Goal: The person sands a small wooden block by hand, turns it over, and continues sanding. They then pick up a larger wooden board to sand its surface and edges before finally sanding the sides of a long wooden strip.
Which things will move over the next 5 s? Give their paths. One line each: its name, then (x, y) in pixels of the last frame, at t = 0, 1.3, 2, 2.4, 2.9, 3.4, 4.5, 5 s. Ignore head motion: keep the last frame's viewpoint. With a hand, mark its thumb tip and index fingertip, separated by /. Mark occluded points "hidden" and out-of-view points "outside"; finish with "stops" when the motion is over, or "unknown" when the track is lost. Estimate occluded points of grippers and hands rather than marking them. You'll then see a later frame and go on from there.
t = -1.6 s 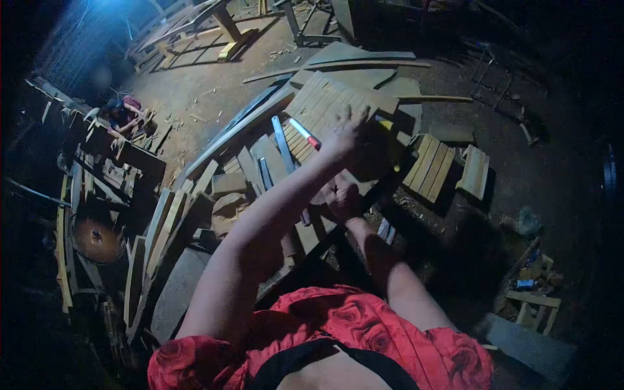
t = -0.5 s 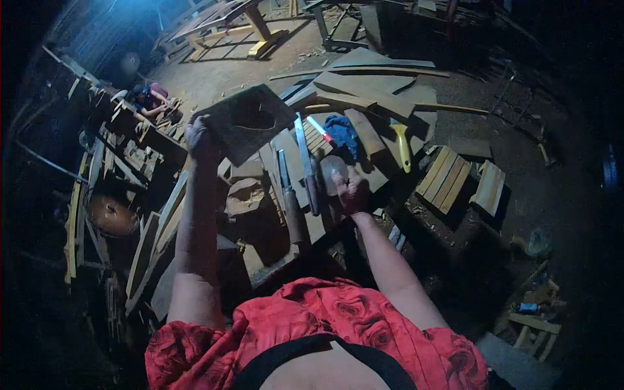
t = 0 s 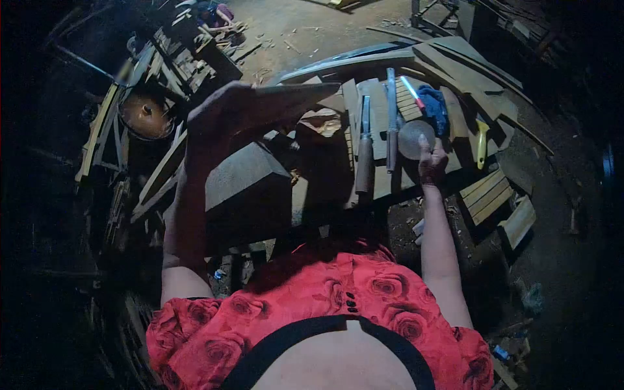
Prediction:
wide wooden board with notches: (273, 105) (263, 166) (264, 143) (259, 144) (257, 147) (267, 138) (273, 136) (260, 139)
round sanding disc: (416, 139) (327, 150) (322, 122) (269, 148) (308, 131) (256, 183) (256, 187) (250, 165)
left hand: (243, 109)/(243, 89) (215, 178)/(226, 167) (217, 147)/(232, 132) (212, 150)/(233, 132) (212, 150)/(234, 133) (214, 150)/(233, 134) (222, 150)/(237, 134) (214, 151)/(235, 133)
right hand: (422, 137)/(427, 138) (334, 162)/(324, 146) (329, 133)/(319, 108) (273, 163)/(265, 143) (305, 146)/(304, 125) (264, 202)/(251, 183) (262, 206)/(250, 188) (259, 177)/(251, 158)

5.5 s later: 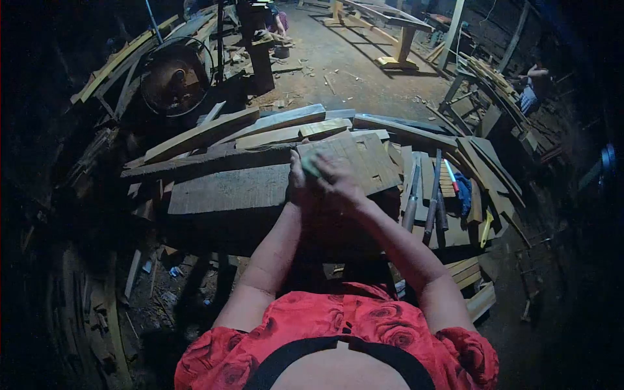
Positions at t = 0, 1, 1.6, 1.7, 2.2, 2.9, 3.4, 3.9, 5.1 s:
round sanding disc: (316, 162) (331, 169) (342, 207) (362, 194) (372, 168) (340, 146) (348, 142) (356, 184) (348, 195)
right hand: (317, 179)/(316, 158) (335, 184)/(332, 169) (344, 231)/(339, 207) (362, 210)/(362, 190) (369, 178)/(371, 161) (331, 156)/(334, 145) (341, 153)/(342, 143) (354, 199)/(357, 180) (354, 213)/(349, 194)

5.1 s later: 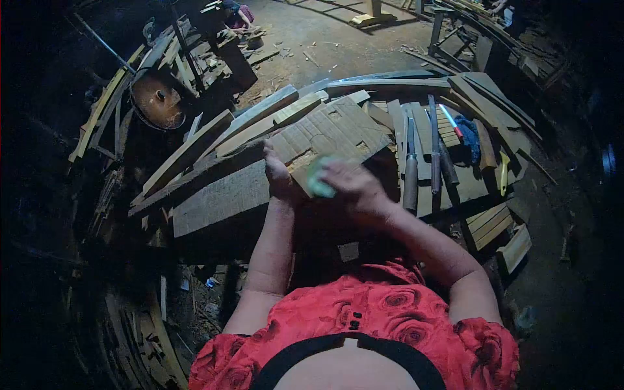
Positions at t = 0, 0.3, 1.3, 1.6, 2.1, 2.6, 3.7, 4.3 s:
wide wooden board with notches: (327, 142) (326, 144) (326, 143) (319, 146) (318, 145) (322, 144) (329, 145) (404, 129)
round sanding disc: (326, 176) (360, 149) (327, 141) (348, 109) (342, 104) (353, 122) (475, 150) (474, 166)
left hand: (261, 144)/(283, 131) (265, 142)/(290, 129) (260, 144)/(281, 128) (259, 144)/(281, 128) (259, 144)/(277, 127) (259, 141)/(280, 127) (274, 140)/(286, 130) (356, 95)/(368, 97)
right hand: (339, 193)/(325, 175) (356, 168)/(352, 146) (330, 156)/(328, 139) (338, 122)/(334, 111) (339, 107)/(337, 102) (349, 136)/(347, 121) (482, 152)/(475, 149) (481, 162)/(478, 165)

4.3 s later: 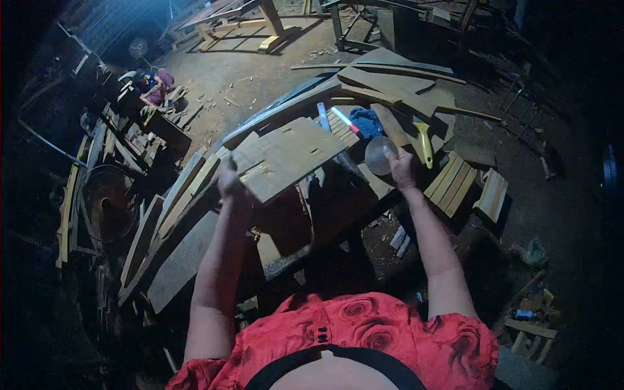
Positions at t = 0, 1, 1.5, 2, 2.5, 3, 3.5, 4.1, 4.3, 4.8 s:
wide wooden board with notches: (290, 157) (338, 134) (333, 133) stops
round sanding disc: (381, 155) (382, 157) (381, 150) (384, 157) (381, 156) (285, 159) (194, 237) (186, 264) (209, 215) (211, 212)
narrow wooden block: (371, 96) (371, 96) (366, 92) (323, 69) (243, 170) (203, 231) (204, 230) (204, 233) stops
left hand: (227, 152)/(240, 147) (332, 111)/(323, 98) (397, 108)/(390, 95) (308, 57)/(310, 62) (204, 184)/(217, 171) (164, 253)/(180, 239) (166, 257)/(185, 238) (166, 262)/(181, 241) stops
right hand: (386, 148)/(387, 151) (381, 155)/(391, 154) (386, 156)/(390, 150) (382, 157)/(387, 148) (379, 153)/(389, 147) (296, 170)/(286, 155) (199, 251)/(189, 239) (191, 270)/(183, 258) (206, 231)/(204, 217) (205, 235)/(204, 220)

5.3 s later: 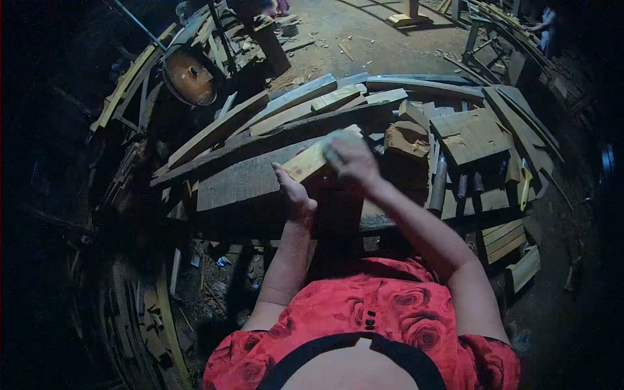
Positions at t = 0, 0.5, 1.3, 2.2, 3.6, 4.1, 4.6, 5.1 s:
round sanding disc: (338, 146) (303, 171) (330, 151) (374, 135) (346, 137) (329, 148) (337, 149) (319, 172)
left hand: (274, 163)/(305, 151) (274, 174)/(298, 160) (276, 167)/(306, 152) (286, 163)/(301, 153) (296, 181)/(309, 177) (280, 177)/(302, 172) stops
right hand: (326, 162)/(326, 147) (301, 186)/(301, 166) (324, 169)/(321, 152) (377, 130)/(368, 130) (337, 159)/(334, 132) (318, 175)/(312, 150) (328, 174)/(320, 153) (315, 187)/(309, 165)

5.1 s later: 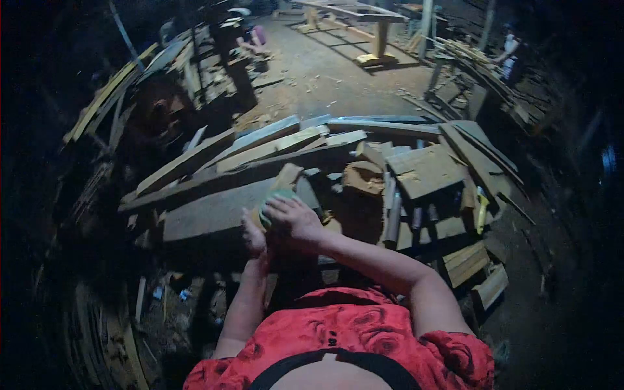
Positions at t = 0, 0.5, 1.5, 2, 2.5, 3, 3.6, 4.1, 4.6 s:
round sanding disc: (280, 209) (271, 211) (274, 217) (293, 216) (439, 216) (440, 213) (486, 187) (480, 184) (483, 177)
narrow wooden block: (275, 197) (279, 194) (277, 193) (268, 197) (328, 184) (398, 168) (409, 168) stops
left hand: (242, 212)/(262, 209) (260, 219)/(249, 209) (251, 212)/(265, 210) (250, 219)/(263, 214) (304, 183)/(319, 184) (401, 163)/(402, 162) (362, 201)/(357, 186) (268, 232)/(267, 225) (287, 227)/(286, 220)
right hand: (276, 223)/(271, 202) (274, 226)/(264, 206) (282, 232)/(272, 207) (293, 232)/(287, 214) (446, 213)/(443, 209) (444, 213)/(445, 215) (489, 186)/(490, 181) (482, 180)/(483, 179) (488, 171)/(489, 169)

